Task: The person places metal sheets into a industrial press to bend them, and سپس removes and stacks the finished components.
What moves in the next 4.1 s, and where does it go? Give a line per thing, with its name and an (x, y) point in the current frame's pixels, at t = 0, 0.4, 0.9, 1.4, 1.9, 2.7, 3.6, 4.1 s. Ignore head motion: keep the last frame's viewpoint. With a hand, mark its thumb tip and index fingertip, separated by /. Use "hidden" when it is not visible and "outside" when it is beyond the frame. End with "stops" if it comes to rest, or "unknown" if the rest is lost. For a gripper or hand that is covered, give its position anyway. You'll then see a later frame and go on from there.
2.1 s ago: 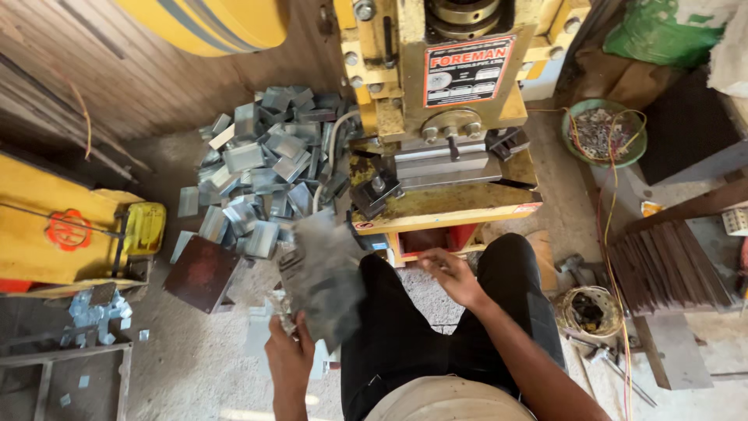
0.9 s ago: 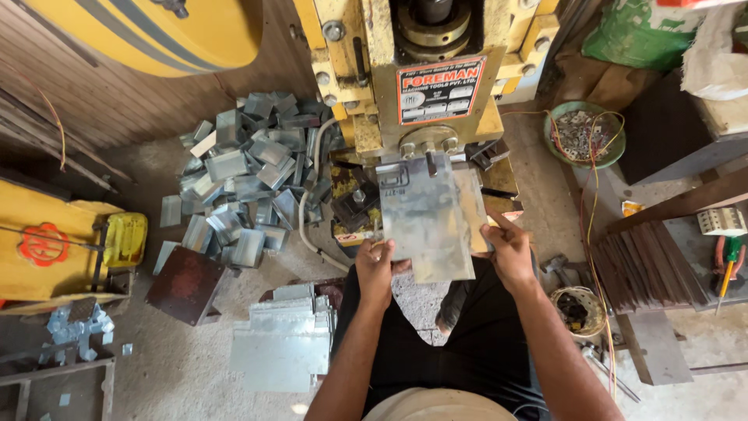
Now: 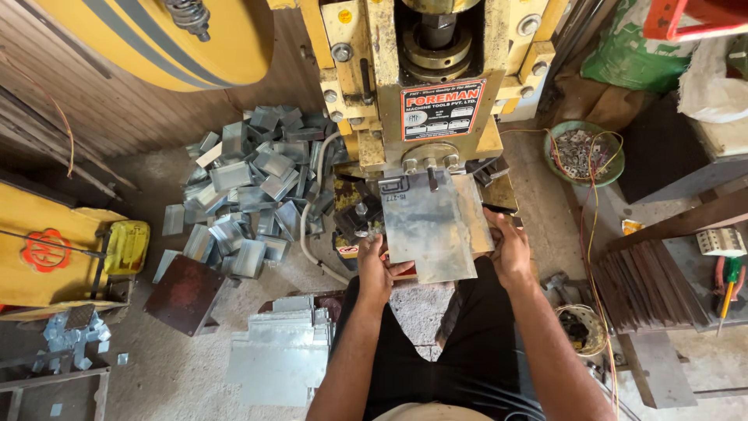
notched metal sheet with black printed marking: (432, 225) (435, 225) (454, 211) (443, 243) (434, 226) (436, 217) (430, 216) (429, 210)
left hand: (377, 235)/(380, 235) (360, 235)/(368, 233) (376, 247)/(389, 236) (420, 250)/(416, 246) (393, 263)/(389, 255) (374, 237)/(381, 232) (404, 247)/(379, 236) (405, 245)/(387, 232)
right hand: (502, 217)/(484, 211) (515, 212)/(481, 211) (501, 220)/(492, 215) (529, 248)/(511, 246) (495, 246)/(485, 249) (517, 220)/(479, 230) (446, 252)/(435, 257) (447, 246)/(439, 250)

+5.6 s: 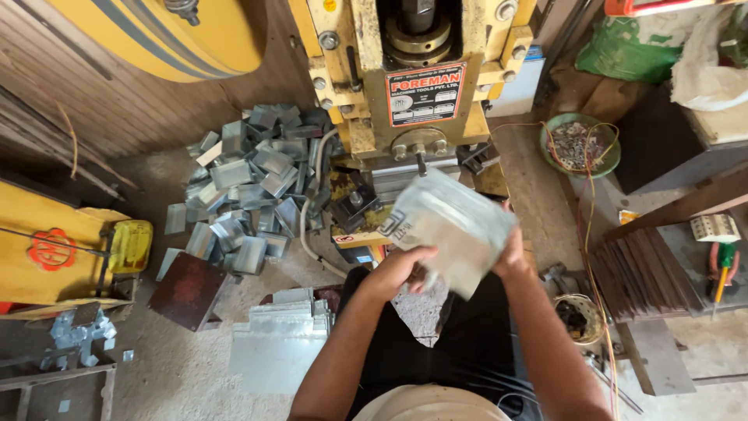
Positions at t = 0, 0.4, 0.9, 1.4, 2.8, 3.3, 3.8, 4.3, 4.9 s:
notched metal sheet with black printed marking: (450, 230) (425, 223) (419, 193) (416, 186) (423, 249) (334, 323) (215, 151) hidden hidden
notched galvanized metal sheet: (280, 351) (280, 351) (280, 351) (280, 351) (280, 351) (280, 351) (280, 351) (272, 359) (282, 298)
left hand: (430, 245)/(436, 258) (362, 234)/(388, 231) (402, 235)/(365, 217) (388, 216)/(362, 199) (374, 266)/(365, 262) (313, 329)/(289, 307) (212, 283)/(192, 289) (268, 390)/(243, 418) (266, 330)/(265, 328)
right hand: (507, 201)/(469, 208) (474, 212)/(467, 205) (443, 216)/(458, 187) (444, 209)/(456, 176) (457, 217)/(453, 217) (366, 315)/(367, 293) (388, 306)/(382, 307) (380, 293)/(375, 295) (374, 306)/(371, 310)

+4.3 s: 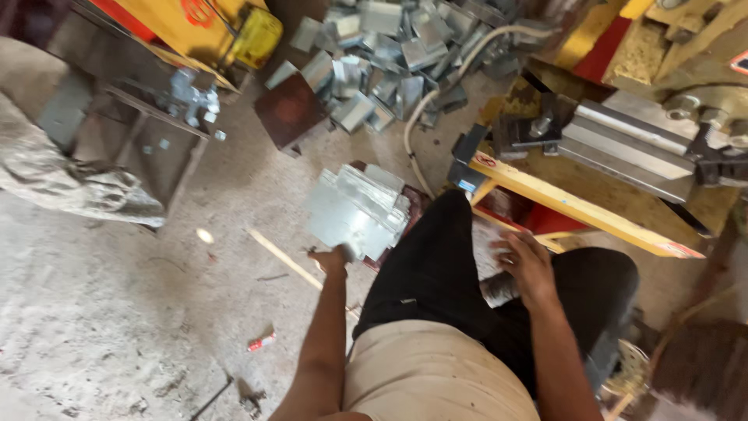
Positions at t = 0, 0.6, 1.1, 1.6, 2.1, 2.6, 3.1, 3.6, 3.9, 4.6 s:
notched galvanized metal sheet: (355, 215) (416, 177) (617, 198) (597, 189) (590, 173) (601, 214) (613, 191) (616, 191) (621, 191) (660, 208)
left hand: (341, 238)/(310, 244) (392, 199)/(388, 195) (601, 178)/(594, 152) (596, 188)/(589, 174) (650, 161)/(643, 149) (545, 190)/(537, 176) (550, 186)/(547, 187) (553, 180)/(553, 181) (553, 168)/(552, 166) (555, 203)/(591, 194)
right hand: (514, 237)/(503, 234) (495, 243)/(486, 243) (645, 260)/(626, 237) (659, 273)/(651, 246) (707, 261)/(700, 237) (640, 275)/(642, 259) (670, 252)/(672, 244) (700, 251)/(675, 235) (725, 257)/(676, 237) (652, 270)/(645, 251)

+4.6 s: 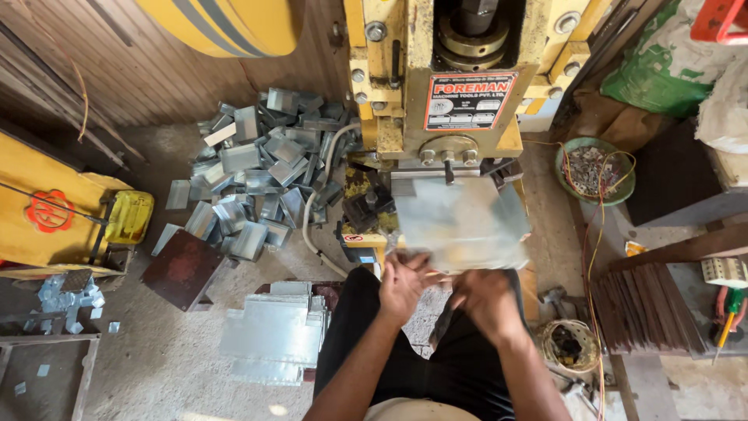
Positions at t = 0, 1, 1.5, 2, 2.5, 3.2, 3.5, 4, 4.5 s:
notched galvanized metal sheet: (459, 225) (443, 222) (437, 210) (443, 202) (455, 209) (432, 201) (438, 185) (439, 200) (449, 217)
left hand: (390, 259)/(413, 238) (396, 258)/(381, 243) (380, 231)/(376, 229) (358, 232)/(377, 231) (405, 246)/(391, 232) (389, 248)/(387, 242) (416, 256)/(415, 256) (447, 222)/(453, 241) (380, 228)/(396, 228)
right hand: (475, 272)/(466, 260) (498, 241)/(490, 229) (511, 224)/(487, 223) (521, 209)/(489, 215) (467, 248)/(462, 242) (450, 234)/(441, 239) (458, 236)/(446, 236) (491, 238)/(465, 243) (482, 231)/(493, 217)

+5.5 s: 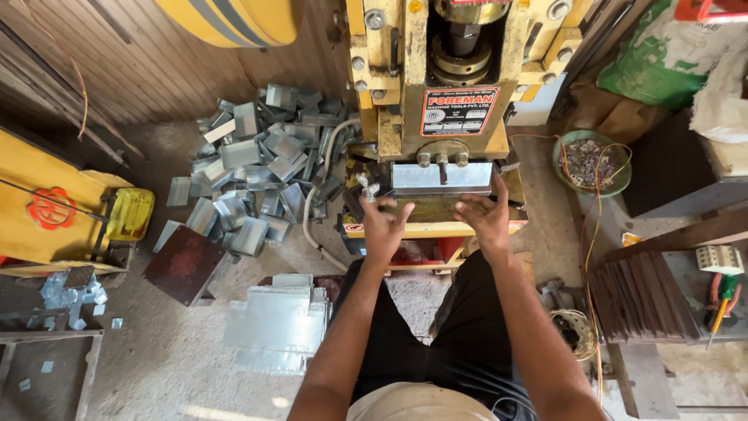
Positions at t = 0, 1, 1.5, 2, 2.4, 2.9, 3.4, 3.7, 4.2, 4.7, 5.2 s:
notched galvanized metal sheet: (442, 180) (428, 174) (392, 280) (229, 126) hidden hidden hidden hidden hidden hidden hidden
notched galvanized metal sheet: (277, 330) (277, 330) (277, 330) (277, 330) (277, 330) (273, 330) (286, 271) (404, 253) (442, 211) (442, 204) (447, 194)
left hand: (410, 200)/(373, 186) (377, 230)/(358, 213) (351, 297)/(336, 277) (239, 229)/(212, 224) (308, 311)/(290, 287) (263, 368)/(230, 390) (259, 294)/(252, 294) (355, 242)/(341, 244) (398, 230)/(399, 243) (388, 213)/(388, 221) (374, 213)/(407, 218)
right hand: (462, 205)/(493, 176) (478, 176)/(466, 184) (423, 259)/(415, 235) (401, 267)/(389, 261) (438, 271)/(426, 269) (430, 269)/(421, 269) (421, 281)/(412, 274) (448, 294)/(438, 281) (493, 227)/(497, 210) (502, 206)/(492, 194) (489, 191)/(485, 189)

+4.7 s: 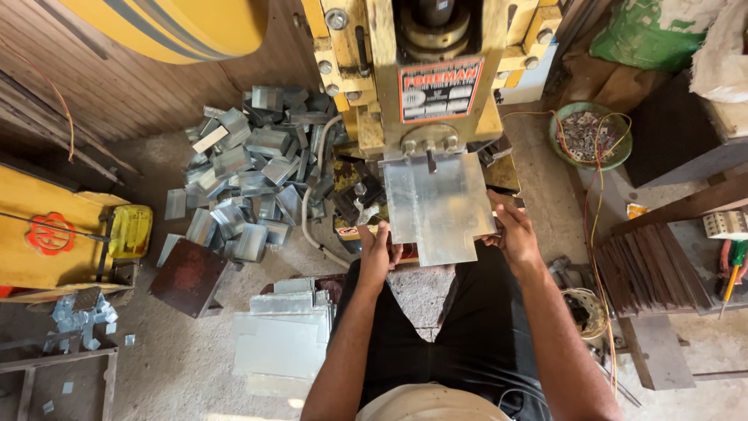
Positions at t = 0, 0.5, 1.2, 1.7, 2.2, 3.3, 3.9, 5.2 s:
notched galvanized metal sheet: (437, 208) (439, 198) (456, 238) (435, 216) (432, 204) (449, 192) (422, 197) (461, 260)
left hand: (382, 221)/(384, 229) (368, 224)/(402, 225) (402, 235)/(369, 219) (395, 251)/(371, 234) (386, 230)/(370, 228) (399, 234)/(392, 223) (398, 231)/(404, 240) (421, 236)/(428, 257)
right hand: (499, 205)/(488, 192) (484, 190)/(480, 188) (522, 238)/(520, 235) (496, 248)/(488, 246) (512, 224)/(486, 223) (470, 221)/(469, 208) (454, 225)/(441, 232) (495, 215)/(467, 200)

